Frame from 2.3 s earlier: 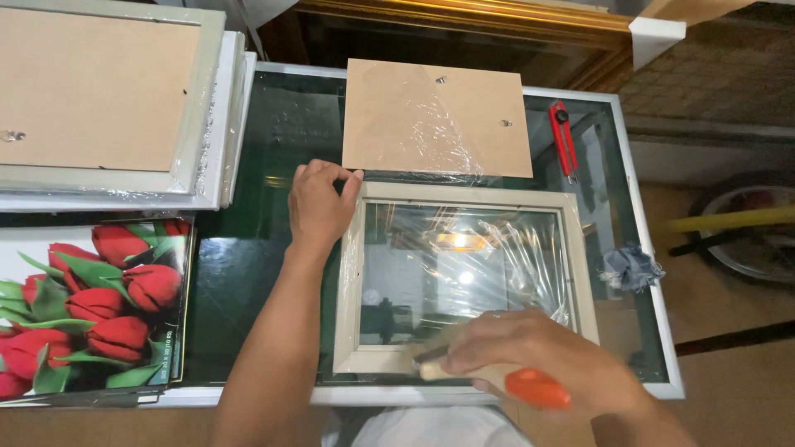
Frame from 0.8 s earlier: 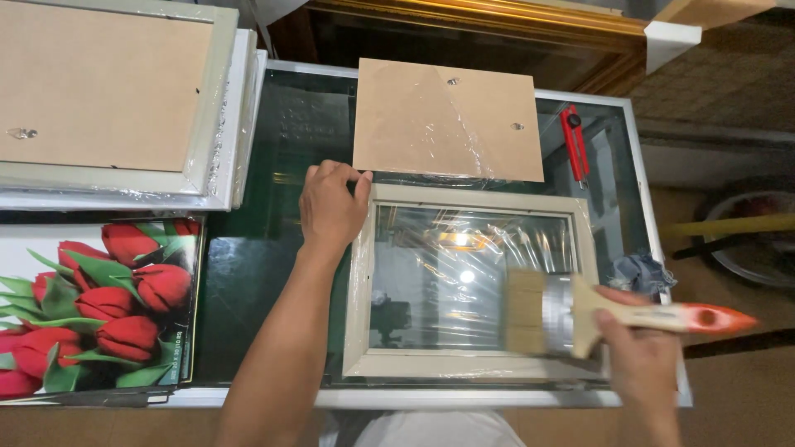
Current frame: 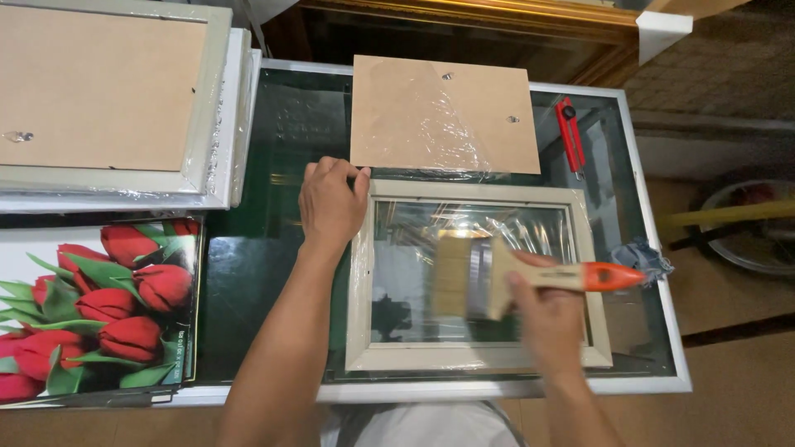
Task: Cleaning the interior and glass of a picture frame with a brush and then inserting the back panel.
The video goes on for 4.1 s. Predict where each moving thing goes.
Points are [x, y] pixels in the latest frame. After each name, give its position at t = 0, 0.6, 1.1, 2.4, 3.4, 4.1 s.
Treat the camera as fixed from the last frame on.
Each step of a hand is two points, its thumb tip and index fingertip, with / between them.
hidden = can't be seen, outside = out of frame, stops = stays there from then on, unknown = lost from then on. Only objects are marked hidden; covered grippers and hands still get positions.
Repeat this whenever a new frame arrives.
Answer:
wide paintbrush with orange-tipped wooden handle: [519, 277] [609, 273] [637, 261] [419, 276] [495, 260] [584, 364]
left hand: [363, 173]/[354, 181] [365, 174]/[360, 183] [366, 174]/[358, 182] [371, 178]/[362, 185] [380, 185]/[362, 185] [378, 184]/[360, 185]
right hand: [511, 279]/[514, 255] [609, 273]/[617, 258] [645, 261]/[647, 246] [417, 291]/[397, 274] [493, 255]/[478, 250] [602, 393]/[576, 367]

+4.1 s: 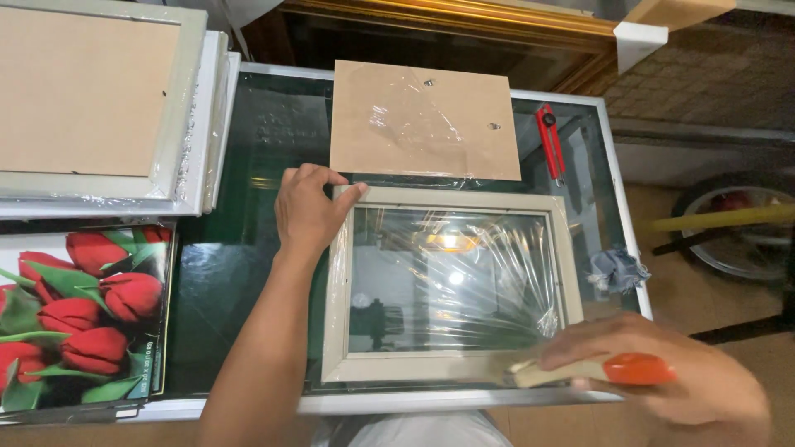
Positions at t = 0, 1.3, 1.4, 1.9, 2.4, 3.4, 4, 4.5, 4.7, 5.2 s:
wide paintbrush with orange-tipped wooden handle: [565, 368] [635, 314] [639, 294] [587, 280] [474, 267] [582, 226] [615, 239] [401, 275] [434, 380] [482, 382]
right hand: [584, 397]/[558, 371] [623, 319]/[618, 296] [621, 293]/[629, 273] [569, 280]/[572, 261] [453, 269]/[458, 254] [569, 221]/[566, 218] [606, 237]/[608, 219] [405, 299]/[377, 273] [438, 398]/[414, 381] [492, 406]/[467, 388]

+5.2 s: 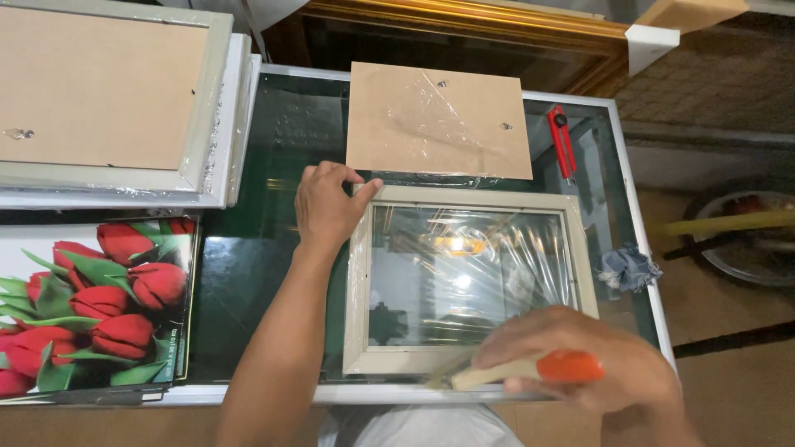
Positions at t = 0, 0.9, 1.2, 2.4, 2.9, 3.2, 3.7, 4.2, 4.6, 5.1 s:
wide paintbrush with orange-tipped wooden handle: [499, 371] [543, 359] [570, 231] [511, 308] [406, 291] [537, 273] [474, 235] [362, 201] [453, 363] [421, 191]
left hand: [375, 186]/[359, 191] [375, 187]/[357, 192] [375, 186]/[358, 189] [520, 311]/[521, 300] [414, 299]/[430, 280] [548, 277]/[555, 264] [481, 241]/[489, 223] [368, 195]/[363, 188] [475, 395]/[460, 355] [333, 262]/[339, 234]
right hand: [509, 394]/[484, 377] [553, 382]/[521, 371] [571, 258]/[556, 238] [593, 294]/[583, 250] [614, 297]/[591, 246] [605, 304]/[595, 244] [604, 302]/[599, 246] [594, 303]/[594, 251] [456, 387]/[440, 361] [427, 209]/[419, 181]

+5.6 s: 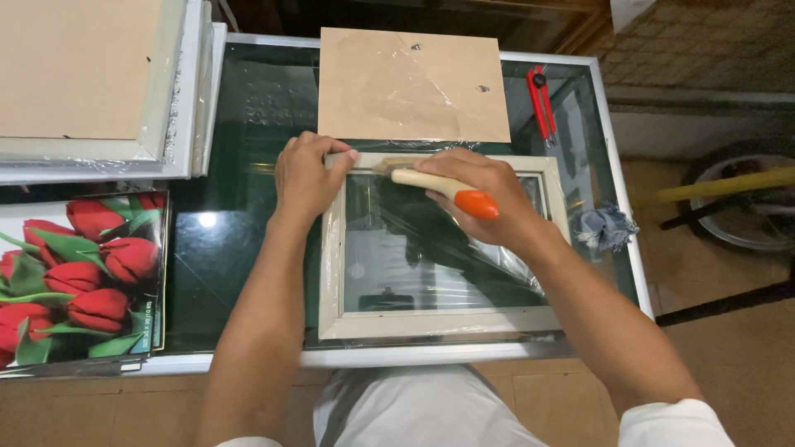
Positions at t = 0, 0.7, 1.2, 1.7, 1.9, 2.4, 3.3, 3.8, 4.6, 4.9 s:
wide paintbrush with orange-tipped wooden handle: [431, 184] [446, 316] [494, 325] [528, 285] [561, 210] [581, 294] [425, 240] [569, 202] [511, 173] [437, 174]
left hand: [351, 160]/[346, 156] [351, 163]/[344, 149] [347, 160]/[339, 146] [348, 160]/[340, 146] [348, 160]/[339, 147] [351, 157]/[342, 144] [346, 153]/[340, 143] stops
right hand: [429, 195]/[416, 173] [454, 325]/[422, 322] [511, 345]/[480, 325] [531, 301]/[503, 285] [565, 228]/[547, 203] [554, 306]/[539, 274] [402, 244]/[411, 220] [546, 192]/[557, 175] [492, 164]/[505, 165] [428, 173]/[426, 151]

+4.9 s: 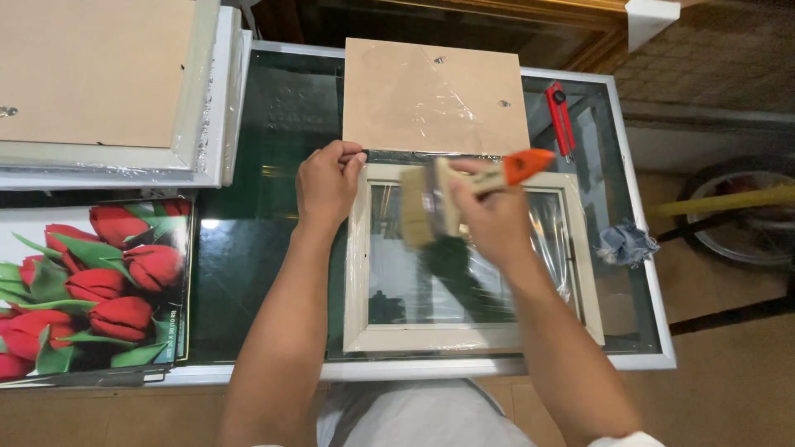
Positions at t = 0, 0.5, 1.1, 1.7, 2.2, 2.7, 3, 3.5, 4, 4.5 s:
wide paintbrush with orange-tipped wooden handle: [462, 189] [454, 226] [659, 243] [423, 215] [475, 216] [636, 211] [452, 209] [647, 207] [578, 227] [517, 211]
right hand: [453, 187]/[451, 165] [445, 236]/[450, 236] [654, 236]/[669, 217] [414, 227]/[402, 213] [464, 211]/[463, 186] [622, 216]/[628, 195] [433, 215]/[438, 187] [632, 209]/[642, 184] [566, 234]/[555, 209] [508, 220]/[495, 200]

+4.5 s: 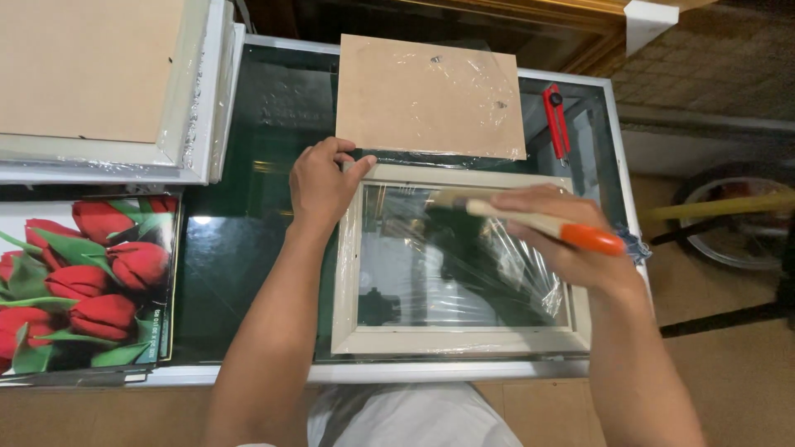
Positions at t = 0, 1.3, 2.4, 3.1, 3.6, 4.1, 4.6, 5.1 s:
wide paintbrush with orange-tipped wooden handle: [515, 217] [427, 325] [487, 180] [550, 271] [567, 288] [534, 197] [328, 141] [518, 246]
left hand: [370, 166]/[351, 154] [365, 147]/[357, 132] [487, 183]/[514, 180] [555, 290]/[567, 282] [583, 312]/[572, 301] [554, 199]/[559, 181] [350, 147]/[366, 136] [533, 252]/[538, 242]
right hand: [506, 226]/[493, 206] [440, 344]/[429, 315] [560, 187]/[542, 175] [596, 178]/[571, 150] [631, 179]/[585, 149] [623, 176]/[582, 145] [624, 177]/[584, 144] [618, 180]/[580, 149]

